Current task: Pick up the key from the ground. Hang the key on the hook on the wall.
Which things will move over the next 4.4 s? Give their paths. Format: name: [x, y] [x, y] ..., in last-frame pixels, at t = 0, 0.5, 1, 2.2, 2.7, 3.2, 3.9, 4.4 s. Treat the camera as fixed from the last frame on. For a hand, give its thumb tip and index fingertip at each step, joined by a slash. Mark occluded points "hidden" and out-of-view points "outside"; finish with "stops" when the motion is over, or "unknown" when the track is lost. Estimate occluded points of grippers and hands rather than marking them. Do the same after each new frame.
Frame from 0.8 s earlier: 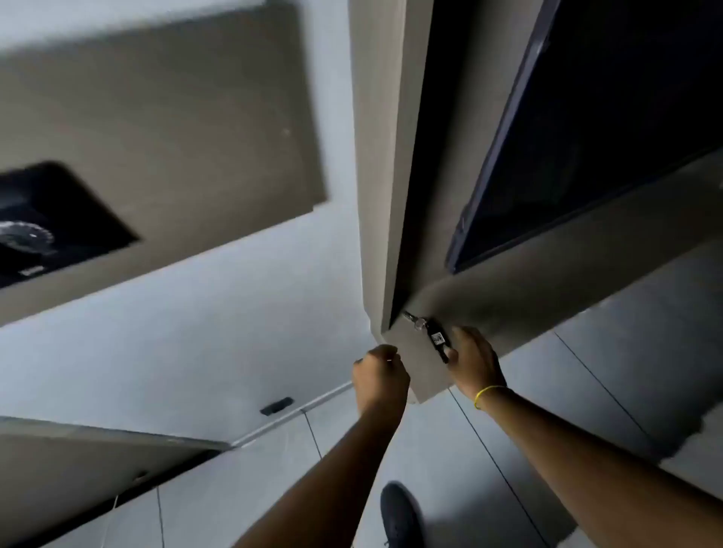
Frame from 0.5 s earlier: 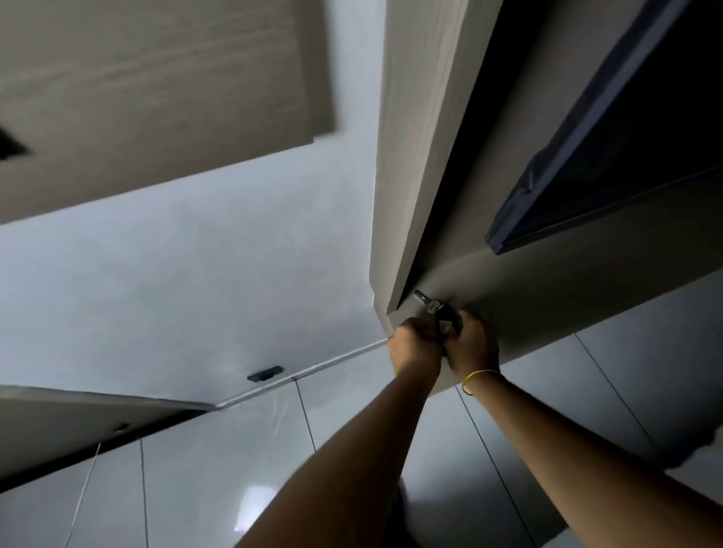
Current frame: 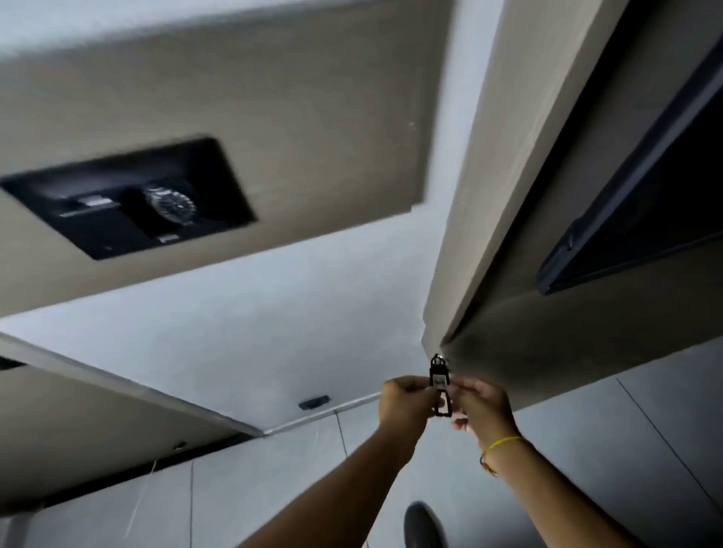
key with black tag fob: [439, 383] [96, 179] outside outside outside outside outside [9, 139]
left hand: [436, 400]/[445, 394] [41, 176]/[67, 169] outside outside outside outside outside outside
right hand: [451, 395]/[447, 389] [136, 198]/[89, 142] outside outside outside outside [7, 106]/outside [40, 118]/[28, 96]

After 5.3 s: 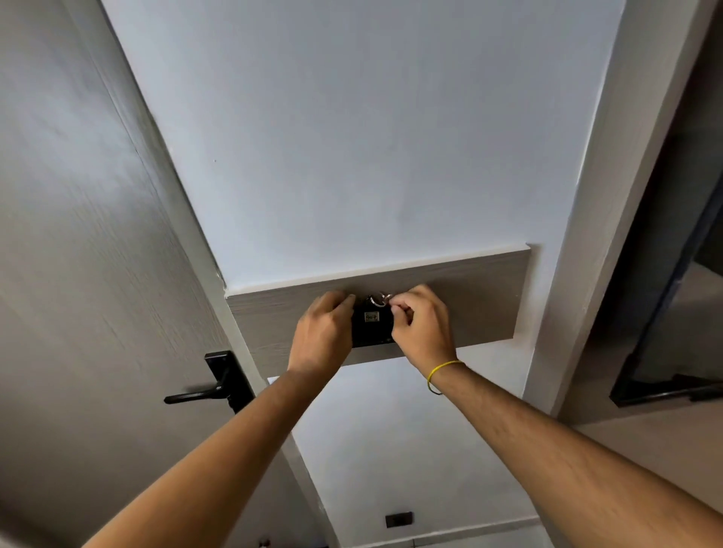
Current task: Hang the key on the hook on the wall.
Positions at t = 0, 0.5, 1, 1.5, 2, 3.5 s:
left hand: [342, 317]/[348, 305] [271, 326]/[276, 283] [271, 333]/[276, 286] [273, 337]/[275, 286] [263, 342]/[275, 287] [273, 322]/[275, 272]
right hand: [402, 312]/[393, 312] [457, 296]/[446, 263] [450, 306]/[447, 262] [446, 311]/[460, 257] [439, 312]/[461, 259] [431, 297]/[454, 252]

